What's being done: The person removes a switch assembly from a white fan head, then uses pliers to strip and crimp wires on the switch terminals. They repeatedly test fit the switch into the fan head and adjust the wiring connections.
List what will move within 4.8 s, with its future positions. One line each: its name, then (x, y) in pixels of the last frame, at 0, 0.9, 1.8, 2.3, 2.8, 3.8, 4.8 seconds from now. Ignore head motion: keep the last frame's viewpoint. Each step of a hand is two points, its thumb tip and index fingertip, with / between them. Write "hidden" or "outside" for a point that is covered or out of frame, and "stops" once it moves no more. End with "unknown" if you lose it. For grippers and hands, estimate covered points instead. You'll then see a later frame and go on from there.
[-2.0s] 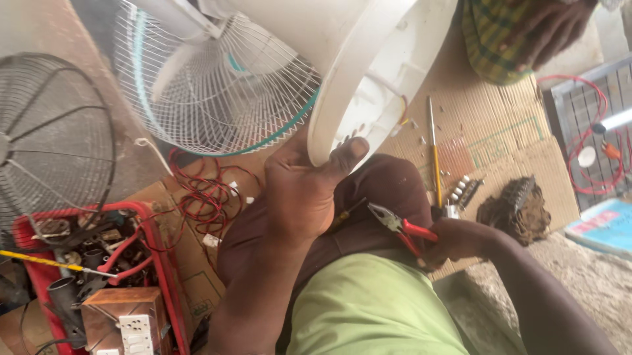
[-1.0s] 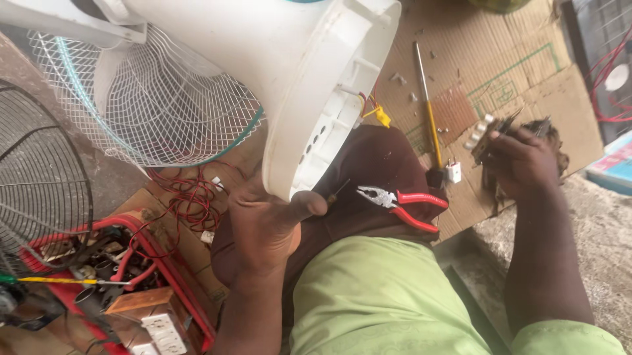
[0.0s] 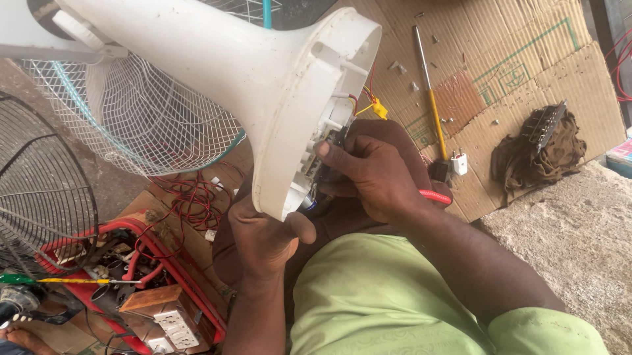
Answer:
white table fan with teal-rimmed cage: (193, 64) (192, 72) (198, 69) (195, 69) (193, 69) (198, 58) (192, 47)
black switch assembly with white buttons: (321, 158) (316, 156) (317, 159) (316, 159) (316, 157) (384, 162) (327, 223)
left hand: (309, 235)/(294, 173) (307, 235)/(293, 188) (301, 231)/(286, 183) (301, 231)/(289, 187) (301, 230)/(290, 184) (325, 195)/(302, 156) (329, 221)/(319, 185)
right hand: (326, 143)/(324, 157) (316, 146)/(319, 164) (329, 151)/(323, 167) (328, 150)/(323, 168) (328, 150)/(323, 167) (402, 145)/(390, 157) (359, 225)/(361, 187)

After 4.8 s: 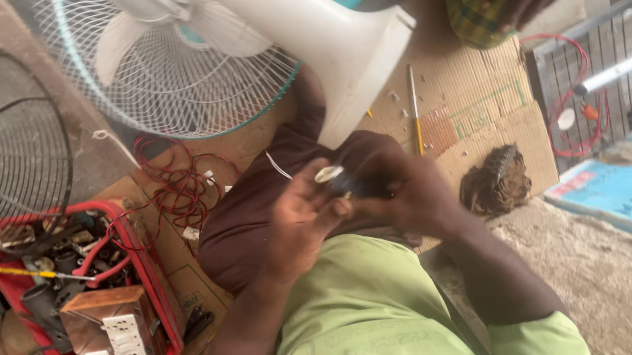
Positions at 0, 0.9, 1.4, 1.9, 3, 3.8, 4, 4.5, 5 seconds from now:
red-handled pliers: hidden (398, 192) (365, 188) (360, 189) (367, 182) (356, 168) (347, 168) (350, 171) (351, 172)
black switch assembly with white buttons: (351, 184) (272, 194) (275, 188) (280, 184) (297, 166) (278, 164) (272, 165) (286, 162) (289, 163)
left hand: (341, 197)/(331, 167) (285, 213)/(267, 173) (298, 194)/(273, 172) (306, 192)/(280, 170) (330, 181)/(273, 141) (306, 160)/(287, 162) (300, 155)/(277, 161) (313, 156)/(285, 155) (316, 156)/(282, 156)
right hand: (363, 208)/(367, 174) (430, 236)/(396, 205) (391, 230)/(378, 212) (389, 233)/(377, 218) (391, 226)/(384, 214) (375, 219)/(366, 209) (362, 218)/(354, 205) (357, 193)/(347, 182) (358, 193)/(347, 174)

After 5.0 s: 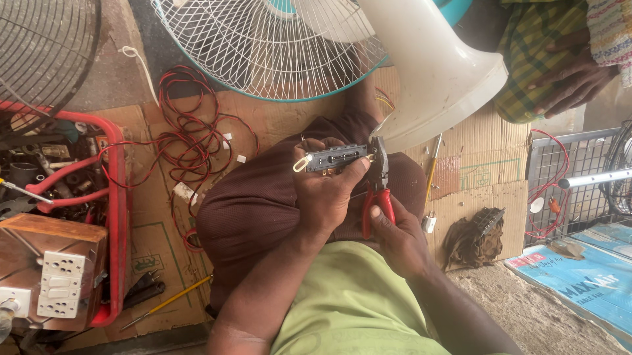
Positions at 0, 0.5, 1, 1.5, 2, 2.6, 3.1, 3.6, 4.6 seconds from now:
red-handled pliers: (381, 186) (395, 200) (400, 235) (400, 228) (397, 228) (396, 225) (394, 218) stops
black switch assembly with white buttons: (334, 158) (347, 174) (363, 208) (364, 205) (357, 204) (364, 202) (367, 199) (374, 203) (374, 202)
left hand: (363, 160)/(329, 148) (373, 182)/(341, 160) (378, 217)/(361, 196) (381, 212)/(362, 191) (378, 209)/(358, 186) (372, 193)/(366, 166) (377, 213)/(373, 199) (385, 213)/(385, 198) (385, 213)/(380, 202)
right hand: (377, 208)/(366, 189) (372, 234)/(369, 211) (389, 246)/(381, 237) (389, 237)/(383, 225) (386, 232)/(381, 215) (383, 229)/(380, 213) (394, 249)/(386, 244) (402, 257)/(386, 237) (395, 257)/(386, 226)

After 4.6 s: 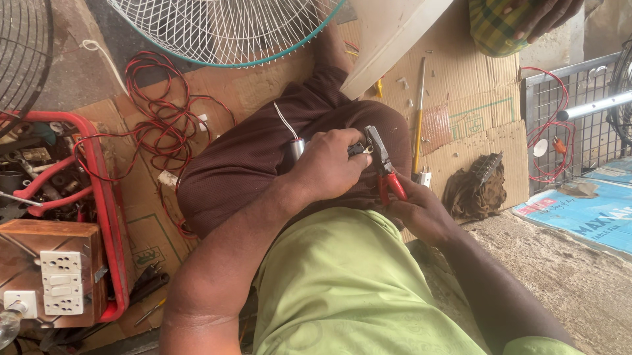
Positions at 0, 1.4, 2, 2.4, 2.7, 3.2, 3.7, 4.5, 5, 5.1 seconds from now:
red-handled pliers: (385, 170) (384, 171) (384, 172) (384, 172) (384, 172) (383, 175) (377, 185) (439, 172) (412, 170) (410, 171)
black switch assembly with white buttons: (357, 149) (358, 147) (356, 147) (356, 148) (356, 147) (354, 145) (320, 192) (411, 157) (380, 158) (377, 157)
left hand: (368, 157)/(363, 149) (365, 155)/(363, 146) (364, 156)/(362, 147) (363, 157)/(362, 145) (362, 156)/(362, 144) (375, 160)/(358, 151) (379, 161)/(362, 163) (431, 211)/(402, 198) (393, 168)/(378, 140) (388, 160)/(380, 139)
right hand: (390, 208)/(378, 179) (384, 209)/(371, 183) (382, 210)/(374, 188) (383, 211)/(370, 190) (383, 211)/(370, 183) (382, 212)/(372, 185) (355, 216)/(368, 211) (412, 194)/(408, 186) (393, 203)/(384, 196) (393, 205)/(385, 196)

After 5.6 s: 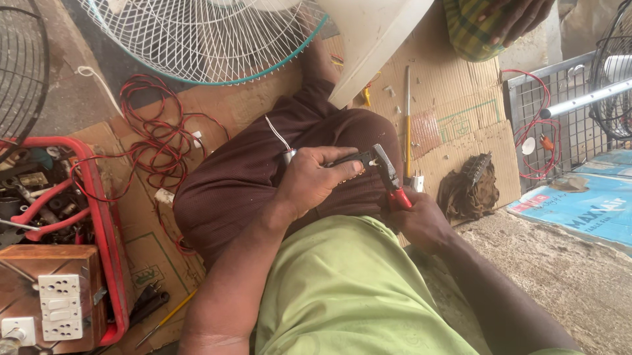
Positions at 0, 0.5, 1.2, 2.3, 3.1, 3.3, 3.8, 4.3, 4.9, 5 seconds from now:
red-handled pliers: (392, 183) (389, 173) (385, 173) (387, 172) (380, 167) (380, 167) (380, 168) (386, 163) (368, 164) (371, 163)
black switch assembly with white buttons: (352, 160) (335, 156) (340, 155) (343, 151) (335, 147) (335, 147) (335, 147) (337, 144) (322, 149) (327, 148)
left hand: (357, 168)/(357, 154) (342, 159)/(342, 145) (346, 159)/(347, 146) (351, 151)/(351, 142) (346, 149)/(326, 135) (346, 149)/(326, 137) (346, 149)/(328, 137) (376, 168)/(370, 162) (383, 166)/(380, 175) (387, 169)/(381, 179)
right hand: (386, 217)/(383, 212) (384, 202)/(374, 194) (375, 199)/(367, 194) (378, 191)/(372, 197) (370, 188)/(360, 183) (370, 189)/(359, 183) (369, 188)/(360, 184) (370, 184)/(364, 182) (353, 197)/(369, 185) (352, 194)/(362, 180)

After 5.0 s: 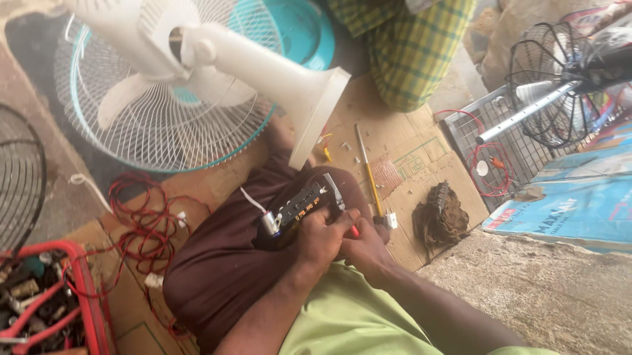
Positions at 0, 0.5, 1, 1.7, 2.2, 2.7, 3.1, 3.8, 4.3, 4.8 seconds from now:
red-handled pliers: (343, 210) (358, 199) (364, 210) (356, 210) (353, 209) (354, 208) (356, 202) (345, 196) (335, 208) (331, 209)
black switch assembly with white buttons: (301, 204) (314, 191) (334, 191) (324, 192) (321, 191) (320, 193) (319, 191) (277, 208) (273, 206) (272, 206)
left hand: (354, 212)/(352, 223) (368, 210)/(362, 199) (378, 228)/(372, 221) (372, 226)/(368, 222) (375, 223)/(369, 222) (376, 223)/(371, 221) (372, 217)/(372, 220) (281, 215)/(279, 195) (275, 216)/(271, 194) (273, 215)/(272, 194)
right hand: (331, 241)/(339, 227) (348, 223)/(341, 216) (350, 214)/(341, 213) (343, 212)/(336, 212) (339, 207)/(334, 208) (333, 206)/(329, 207) (339, 217)/(338, 218) (343, 217)/(339, 207) (335, 234)/(332, 215) (334, 237)/(333, 217)

